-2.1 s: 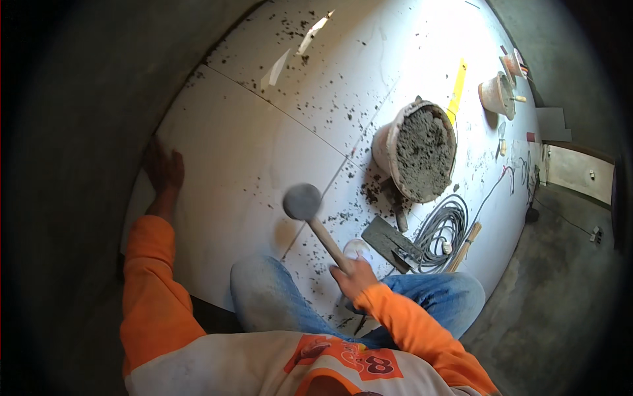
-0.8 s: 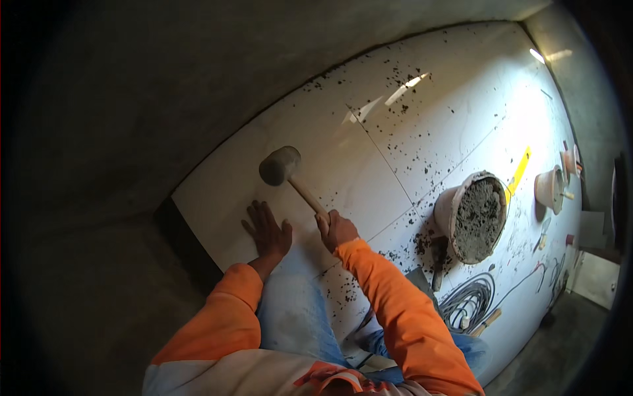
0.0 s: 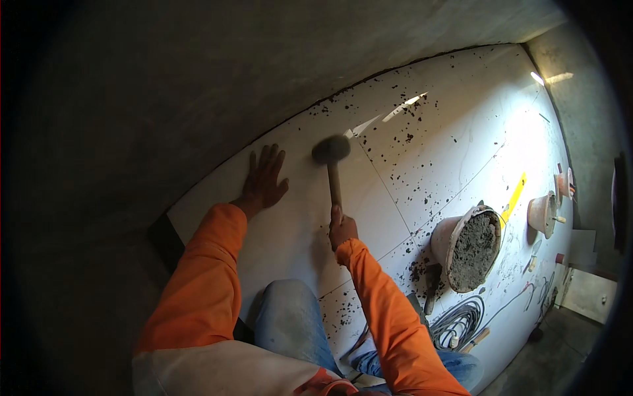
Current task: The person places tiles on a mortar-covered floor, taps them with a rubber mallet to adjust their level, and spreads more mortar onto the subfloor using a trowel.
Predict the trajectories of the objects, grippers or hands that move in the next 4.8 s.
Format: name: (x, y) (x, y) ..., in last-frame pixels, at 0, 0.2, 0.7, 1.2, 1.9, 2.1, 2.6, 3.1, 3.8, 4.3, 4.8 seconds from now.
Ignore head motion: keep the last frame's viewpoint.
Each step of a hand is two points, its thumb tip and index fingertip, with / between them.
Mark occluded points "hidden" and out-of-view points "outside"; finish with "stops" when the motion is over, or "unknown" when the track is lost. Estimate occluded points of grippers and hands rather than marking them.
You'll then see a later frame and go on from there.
rubber mallet with wooden handle: (332, 170) (328, 169) (315, 160) (322, 172) (304, 188) (304, 183) (285, 184) (289, 184) (298, 207) (314, 205) (323, 225)
left hand: (280, 181)/(275, 153) (279, 174)/(275, 147) (277, 172)/(270, 146) (271, 172)/(259, 147) (251, 198)/(225, 189) (252, 193)/(227, 181) (236, 201)/(210, 193) (229, 198)/(205, 188) unknown
right hand: (332, 206)/(329, 225) (326, 203)/(323, 220) (324, 202)/(323, 219) (322, 207)/(320, 218) (312, 222)/(314, 235) (307, 222)/(316, 240) (305, 218)/(319, 236) (300, 222)/(310, 245) (304, 243)/(311, 252) (316, 246)/(322, 251) (320, 243)/(321, 248)

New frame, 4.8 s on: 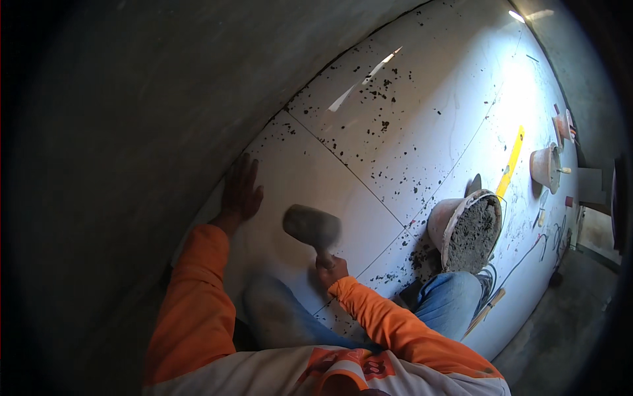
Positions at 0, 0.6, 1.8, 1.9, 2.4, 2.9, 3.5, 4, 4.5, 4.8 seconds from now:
rubber mallet with wooden handle: (316, 240) (300, 232) (292, 238) (287, 238) (303, 247) (302, 244) (282, 241) (290, 244) (294, 234) (296, 232)
left hand: (259, 189)/(254, 161) (258, 192)/(253, 165) (255, 188)/(250, 163) (253, 188)/(250, 164) (254, 185)/(250, 162) (254, 188)/(250, 163) (250, 188)/(247, 164) stops
right hand: (317, 259)/(320, 262) (313, 263)/(314, 268) (311, 268)/(313, 269) (312, 269)/(313, 268) (311, 271)/(312, 269) (313, 269)/(316, 268) (305, 266)/(306, 262) (307, 269)/(310, 268) (319, 266)/(318, 267) (319, 262)/(321, 264)

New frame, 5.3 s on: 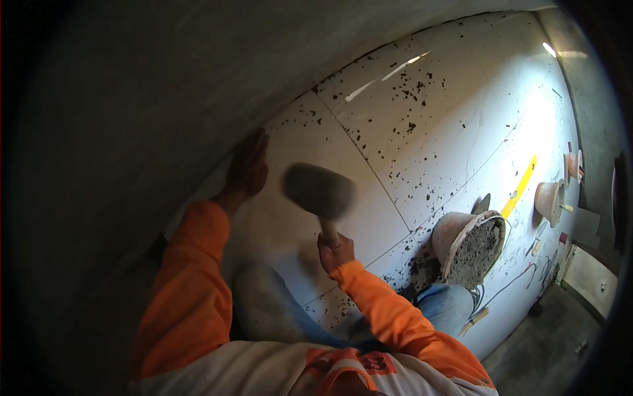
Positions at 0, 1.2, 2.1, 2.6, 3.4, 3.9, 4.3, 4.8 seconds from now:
rubber mallet with wooden handle: (323, 210) (349, 193) (349, 197) (312, 209) (412, 286) (357, 189) (301, 181) (312, 185)
left hand: (261, 164)/(263, 139) (264, 159)/(268, 135) (258, 155)/(262, 132) (259, 162)/(263, 139) (404, 119)/(389, 92) (253, 193)/(226, 185) (255, 193)/(228, 184) (250, 195)/(228, 183)
right hand: (321, 240)/(320, 241) (326, 228)/(331, 233) (328, 233)/(329, 239) (323, 244)/(325, 245) (382, 329)/(384, 338) (352, 228)/(345, 231) (313, 207)/(311, 228) (319, 210)/(328, 213)

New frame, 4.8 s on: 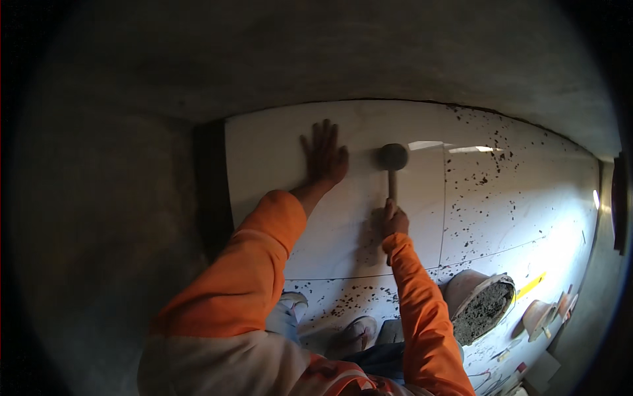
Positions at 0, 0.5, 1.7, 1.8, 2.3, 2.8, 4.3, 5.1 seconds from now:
rubber mallet with wooden handle: (393, 176) (406, 170) (396, 165) (398, 178) (388, 201) (385, 176) (362, 171) (335, 199)
left hand: (339, 146)/(330, 123) (250, 206)/(233, 198) (253, 195)/(237, 190) (294, 195)/(280, 176) (361, 157)/(379, 135) (360, 129)/(370, 107) (317, 162)/(312, 137) (265, 144)/(243, 128)
right hand: (388, 198)/(385, 210) (398, 191)/(401, 203) (389, 194)/(385, 207) (386, 206)/(385, 214) (377, 224)/(366, 236) (377, 201)/(367, 213) (358, 200)/(346, 220) (334, 226)/(332, 245)

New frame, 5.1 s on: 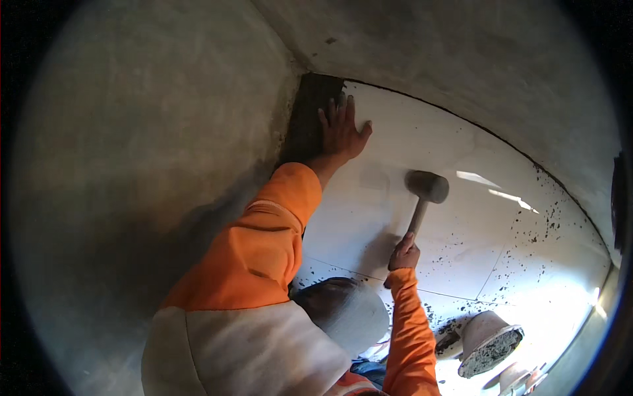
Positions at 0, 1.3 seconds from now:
rubber mallet with wooden handle: (421, 206) (417, 348)
left hand: (370, 124)/(352, 97) (319, 217)/(305, 203)
right hand: (414, 232)/(401, 249) (406, 373)/(412, 381)

